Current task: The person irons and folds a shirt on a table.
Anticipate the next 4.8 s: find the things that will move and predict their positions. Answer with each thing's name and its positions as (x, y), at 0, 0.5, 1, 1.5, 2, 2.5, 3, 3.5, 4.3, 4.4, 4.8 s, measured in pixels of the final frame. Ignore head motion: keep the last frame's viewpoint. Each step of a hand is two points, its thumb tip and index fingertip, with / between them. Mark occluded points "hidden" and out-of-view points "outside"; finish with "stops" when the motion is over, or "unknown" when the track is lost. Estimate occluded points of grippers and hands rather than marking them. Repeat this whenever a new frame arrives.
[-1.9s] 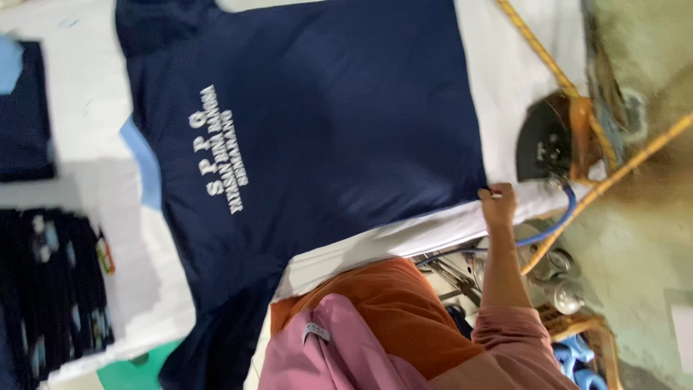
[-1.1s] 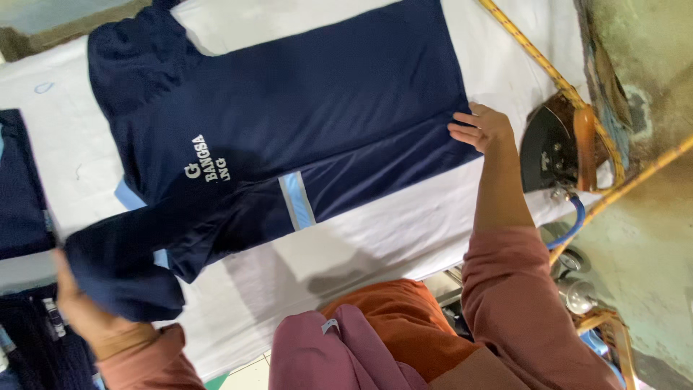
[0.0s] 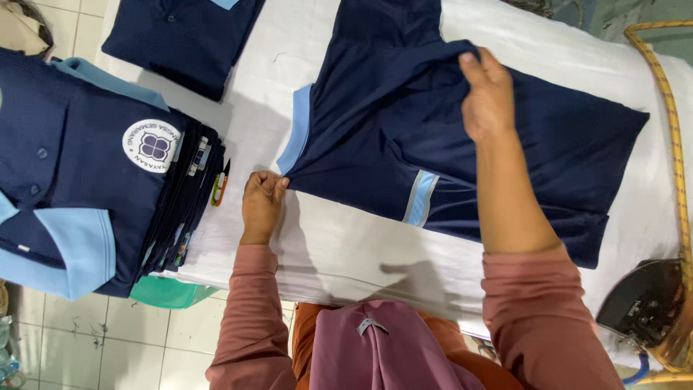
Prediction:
navy polo shirt with light blue collar: (449, 146) (443, 147) (450, 145) (450, 145) (446, 144) (458, 138) (466, 138) (475, 140) (467, 143) (473, 141) (459, 147)
left hand: (285, 179)/(283, 180) (356, 195)/(365, 191) (448, 220)/(455, 185) (346, 168)/(332, 138) (358, 158)/(349, 127) (422, 175)/(435, 139) (402, 178)/(421, 173) (425, 192)/(433, 175) (319, 168)/(304, 143) (319, 168)/(309, 150) (304, 180)/(309, 175)
right hand: (460, 58)/(464, 47) (503, 171)/(500, 166) (565, 239)/(585, 222) (486, 184)/(483, 177) (402, 124)/(405, 117) (433, 176)/(433, 148) (446, 173)/(454, 155) (473, 187)/(473, 162) outside outside (592, 236)/(603, 235)

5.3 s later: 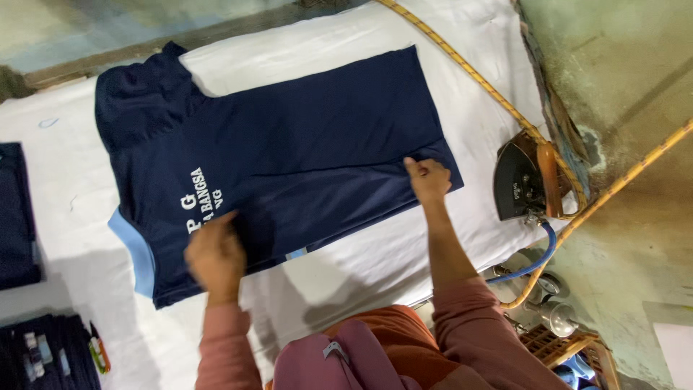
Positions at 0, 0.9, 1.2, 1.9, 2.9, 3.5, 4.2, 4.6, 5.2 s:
navy polo shirt with light blue collar: (281, 173) (282, 162) (285, 162) (274, 170) (276, 169) (290, 186) (279, 194) (290, 194) (293, 194)
left hand: (227, 231)/(232, 216) (305, 199)/(284, 171) (308, 201)/(284, 172) (209, 263)/(182, 238) (124, 196)/(119, 194) (135, 203)/(129, 187) (107, 212)/(119, 204) (176, 202)/(151, 182) (255, 220)/(258, 203)
right hand: (407, 163)/(416, 168) (404, 174)/(411, 159) (415, 172)/(417, 156) (378, 177)/(389, 151) (394, 90)/(378, 90) (266, 87)/(267, 84) (282, 272)/(280, 273) (280, 284)/(277, 284) (435, 145)/(426, 132)

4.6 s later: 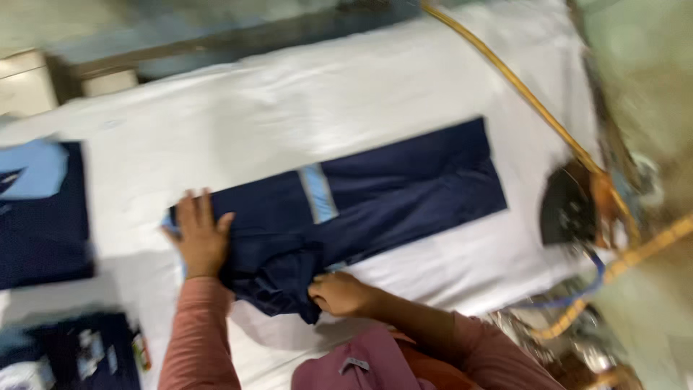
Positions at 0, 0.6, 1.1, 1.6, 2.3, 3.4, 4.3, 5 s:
navy polo shirt with light blue collar: (336, 211) (341, 213) (344, 207) (344, 207) (337, 214) (342, 231) (340, 229) (340, 221)
left hand: (226, 213)/(204, 192) (298, 234)/(303, 217) (297, 218)/(300, 214) (295, 202)/(278, 173) (182, 205)/(173, 205) (296, 319)/(299, 317) (251, 286)/(260, 273) (183, 242)/(200, 224)
right hand: (318, 300)/(316, 300) (484, 169)/(477, 155) (503, 167)/(499, 147) (456, 149)/(473, 125) (457, 148)/(473, 124) (329, 301)/(314, 302) (319, 326)/(329, 317) (508, 280)/(514, 295)

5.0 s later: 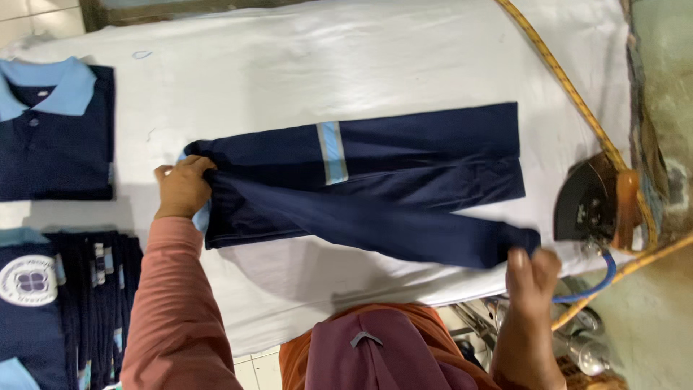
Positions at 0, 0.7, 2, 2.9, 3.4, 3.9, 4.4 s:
black steam iron with wooden handle: (596, 206) (596, 206) (596, 206) (538, 193) (399, 167) (507, 139) (510, 203)
left hand: (199, 182)/(216, 167) (224, 165)/(218, 166) (415, 206)/(418, 171) (376, 192)/(359, 164) (360, 188)/(342, 162) (432, 179)/(428, 150) (442, 186)/(435, 152)
right hand: (514, 248)/(517, 265) (478, 147)/(481, 131) (484, 159)/(495, 136) (545, 194)/(584, 170) (418, 168)/(419, 146) (531, 139)/(536, 130) (540, 212)/(543, 202)

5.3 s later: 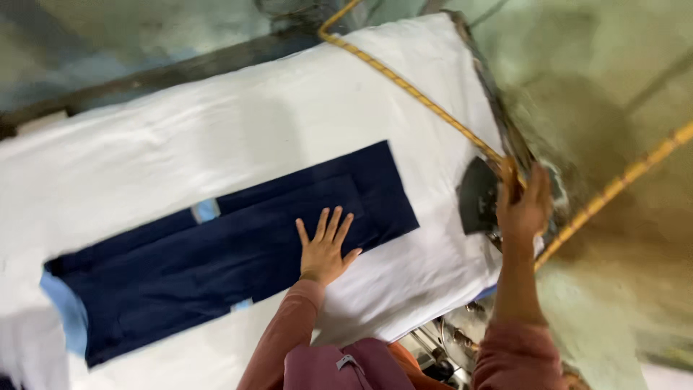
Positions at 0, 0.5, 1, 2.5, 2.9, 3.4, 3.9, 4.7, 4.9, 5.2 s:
navy polo shirt with light blue collar: (238, 249) (242, 251) (204, 264) (218, 254) (201, 265) (175, 271) (146, 290) (158, 284) (135, 294) (187, 287)
left hand: (359, 249)/(352, 214) (357, 253)/(349, 216) (264, 234)/(267, 223) (224, 332)/(224, 311) (319, 267)/(302, 235) (188, 305)/(199, 293) (94, 362)/(115, 338) (108, 357)/(101, 363) (72, 385)/outside (52, 364)/outside
right hand: (501, 180)/(536, 161) (387, 185)/(397, 179) (286, 246)/(283, 217) (336, 235)/(349, 229) (317, 243)/(325, 243) (223, 201)/(206, 183) (99, 253)/(96, 244) (78, 277)/(74, 258) (86, 272)/(73, 243) (252, 289)/(245, 253)

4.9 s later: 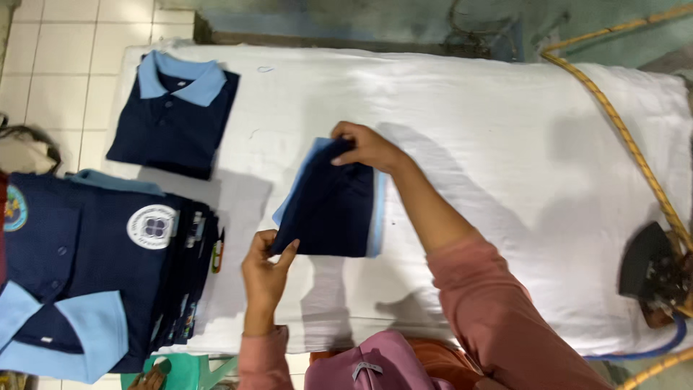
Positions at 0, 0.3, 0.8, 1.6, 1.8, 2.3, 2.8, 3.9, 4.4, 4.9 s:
navy polo shirt with light blue collar: (334, 200) (403, 209) (517, 241) (452, 225) (465, 220) (465, 220) (470, 220) (472, 226) stops
black steam iron with wooden handle: (655, 269) (655, 269) (655, 269) (655, 269) (655, 269) (655, 269) (655, 269) (663, 264) (606, 246) (442, 185)
left hand: (294, 242)/(281, 239) (361, 209)/(376, 161) (505, 180)/(517, 181) (420, 200)/(409, 191) (472, 206)/(475, 183) (481, 212)/(478, 185) (508, 242)/(507, 206) (420, 251)/(389, 224) (412, 251)/(385, 228) (408, 249)/(405, 235)
right hand: (334, 164)/(332, 139) (461, 235)/(466, 204) (485, 281)/(492, 264) (481, 223)/(498, 201) (480, 222)/(498, 200) (534, 247)/(544, 236) (507, 299)/(504, 296) (680, 277)/outside (629, 254)/(656, 231) (468, 177)/(465, 159)

